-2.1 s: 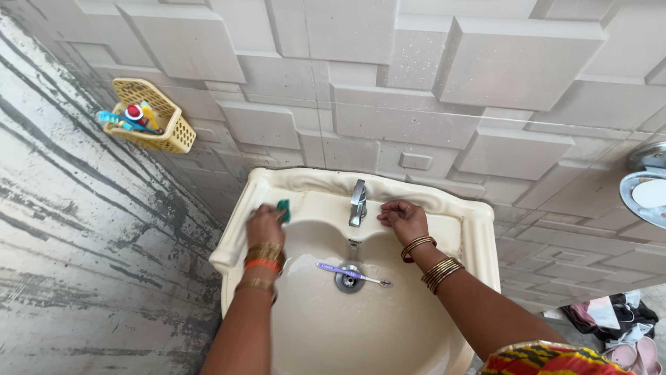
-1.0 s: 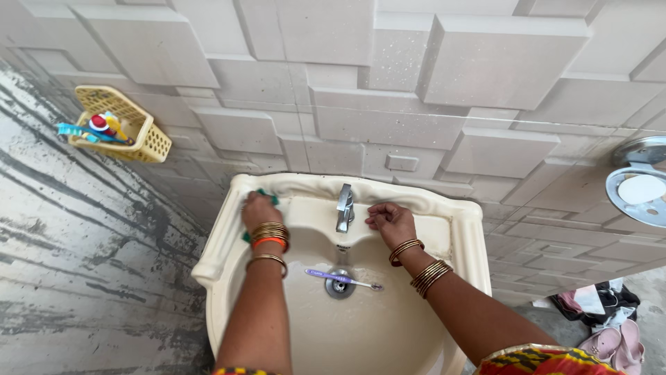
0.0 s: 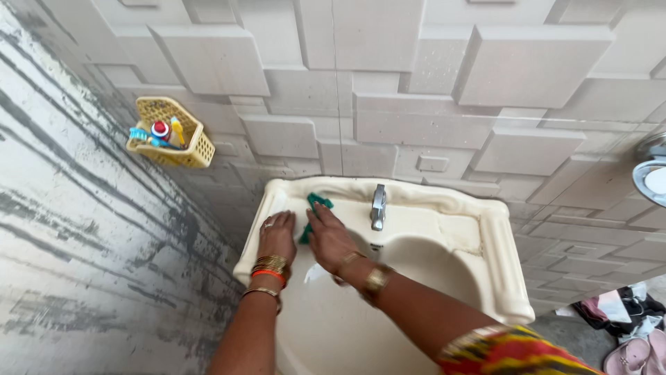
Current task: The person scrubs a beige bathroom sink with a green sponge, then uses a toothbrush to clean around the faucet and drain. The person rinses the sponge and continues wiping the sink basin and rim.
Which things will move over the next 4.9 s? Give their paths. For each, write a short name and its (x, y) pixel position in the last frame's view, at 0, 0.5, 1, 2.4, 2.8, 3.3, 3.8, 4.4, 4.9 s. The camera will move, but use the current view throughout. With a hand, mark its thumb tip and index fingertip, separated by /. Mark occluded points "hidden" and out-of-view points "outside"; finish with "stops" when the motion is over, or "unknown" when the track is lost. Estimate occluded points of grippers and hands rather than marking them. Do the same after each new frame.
green scouring sponge: (315, 206) (313, 199) (310, 197) (307, 197) (321, 203) (316, 214) (329, 215) (317, 199) (285, 211)
left hand: (287, 229)/(293, 210) (299, 239)/(291, 208) (299, 242)/(288, 201) (300, 240)/(286, 200) (299, 243)/(287, 201) (298, 243)/(286, 200) (299, 243)/(286, 200) (297, 244)/(280, 196) (272, 230)/(264, 193)
right hand: (310, 236)/(309, 208) (310, 227)/(306, 202) (301, 224)/(302, 201) (298, 228)/(300, 202) (325, 236)/(317, 211) (331, 232)/(310, 212) (332, 229)/(332, 209) (315, 232)/(315, 203) (302, 234)/(284, 211)

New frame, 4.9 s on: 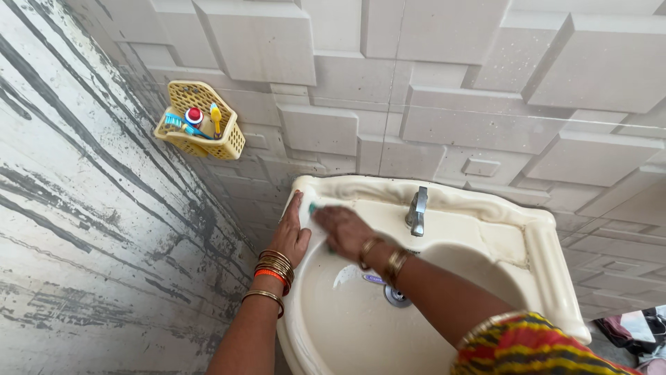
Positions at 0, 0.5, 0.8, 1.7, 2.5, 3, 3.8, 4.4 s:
green scouring sponge: (316, 211) (317, 209) (317, 223) (324, 200) (344, 201) (373, 197) (376, 197) (395, 205)
left hand: (304, 231)/(297, 191) (301, 229)/(298, 193) (302, 228)/(298, 191) (304, 229)/(301, 194) (327, 251)/(319, 206) stops
right hand: (333, 237)/(314, 211) (344, 228)/(315, 211) (340, 246)/(313, 228) (340, 231)/(322, 204) (345, 240)/(336, 206) (380, 238)/(371, 198) (379, 240)/(371, 200) (390, 241)/(388, 201)

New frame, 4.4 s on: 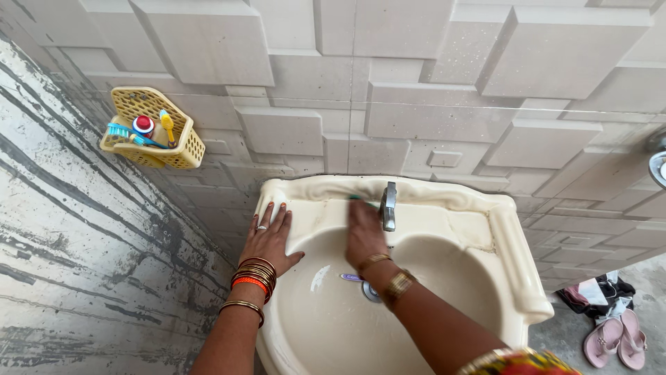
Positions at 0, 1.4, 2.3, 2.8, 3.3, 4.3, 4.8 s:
green scouring sponge: (360, 202) (397, 225) (424, 215) (429, 207) (457, 229) (471, 241) (471, 241)
purple and white toothbrush: (356, 278) (356, 278) (356, 278) (356, 278) (356, 278) (410, 271) (416, 237)
left hand: (301, 255)/(288, 211) (320, 245)/(316, 205) (363, 265)/(366, 218) (368, 259)/(367, 221) (373, 250)/(362, 224) (406, 268)/(405, 271) (377, 243)/(354, 217)
right hand: (359, 239)/(354, 199) (409, 258)/(386, 226) (429, 248)/(413, 216) (431, 241)/(416, 210) (465, 265)/(451, 229) (415, 287)/(412, 280) (418, 249)/(406, 244)

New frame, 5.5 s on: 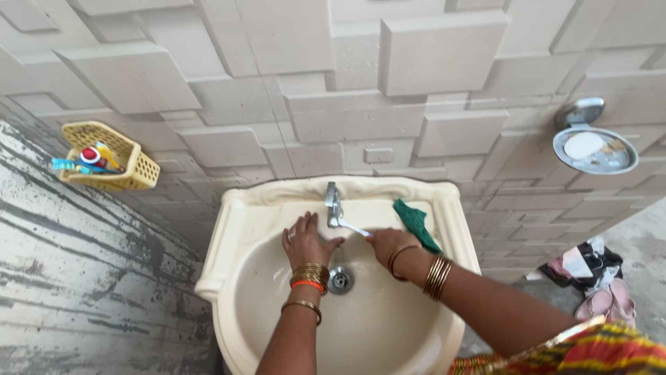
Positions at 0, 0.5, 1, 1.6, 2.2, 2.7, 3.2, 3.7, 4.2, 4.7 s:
purple and white toothbrush: (363, 232) (344, 227) (340, 225) (348, 234) (335, 221) (343, 223) (337, 218) (339, 227) (343, 232) (358, 232)
left hand: (342, 240)/(313, 214) (341, 240)/(311, 206) (342, 242)/(310, 203) (343, 240)/(304, 202) (340, 244)/(304, 201) (341, 243)/(314, 204) (343, 243)/(309, 202) (341, 241)/(312, 206) stops
right hand: (365, 236)/(376, 243) (353, 238)/(352, 240) (348, 235)/(357, 247) (351, 242)/(360, 250) (341, 235)/(348, 238) (345, 228)/(355, 233) (366, 243)/(344, 214) (362, 285)/(347, 227) (372, 283)/(351, 230) (388, 258)/(360, 226)

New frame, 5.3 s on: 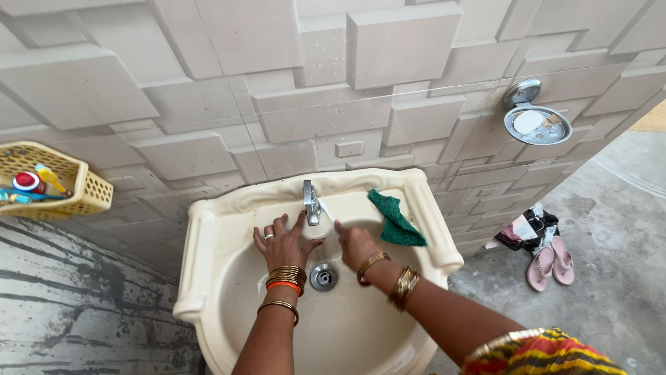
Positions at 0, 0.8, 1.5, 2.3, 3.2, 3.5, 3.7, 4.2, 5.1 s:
purple and white toothbrush: (334, 221) (328, 232) (330, 228) (333, 235) (341, 215) (330, 219) (345, 214) (347, 213) (334, 219)
right hand: (346, 245)/(338, 226) (334, 255)/(330, 231) (336, 257)/(331, 229) (348, 259)/(335, 232) (368, 215)/(342, 214) (359, 216)/(331, 217) (358, 214)/(340, 213) (363, 216)/(343, 211) (350, 225)/(331, 216)

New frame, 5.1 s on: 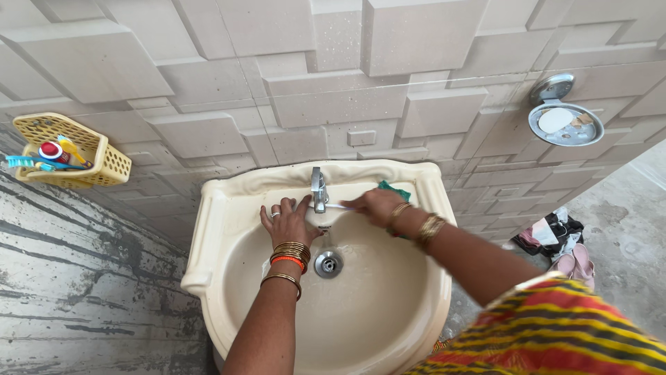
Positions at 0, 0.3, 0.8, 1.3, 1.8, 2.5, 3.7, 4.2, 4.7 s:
purple and white toothbrush: (344, 207) (358, 206) (361, 204) (346, 205) (350, 210) (339, 214) (251, 222) (248, 225) (254, 220)
left hand: (322, 236)/(308, 197) (320, 236)/(309, 198) (323, 234)/(308, 196) (325, 236)/(310, 195) (330, 234)/(310, 196) (319, 223)/(301, 208) (248, 230)/(245, 240) (244, 229)/(239, 243) (250, 226)/(242, 240)
right hand: (361, 214)/(342, 205) (368, 215)/(354, 206) (375, 211)/(361, 201) (352, 210)/(344, 202) (359, 218)/(351, 212) (355, 223)/(339, 209) (328, 223)/(332, 217) stops

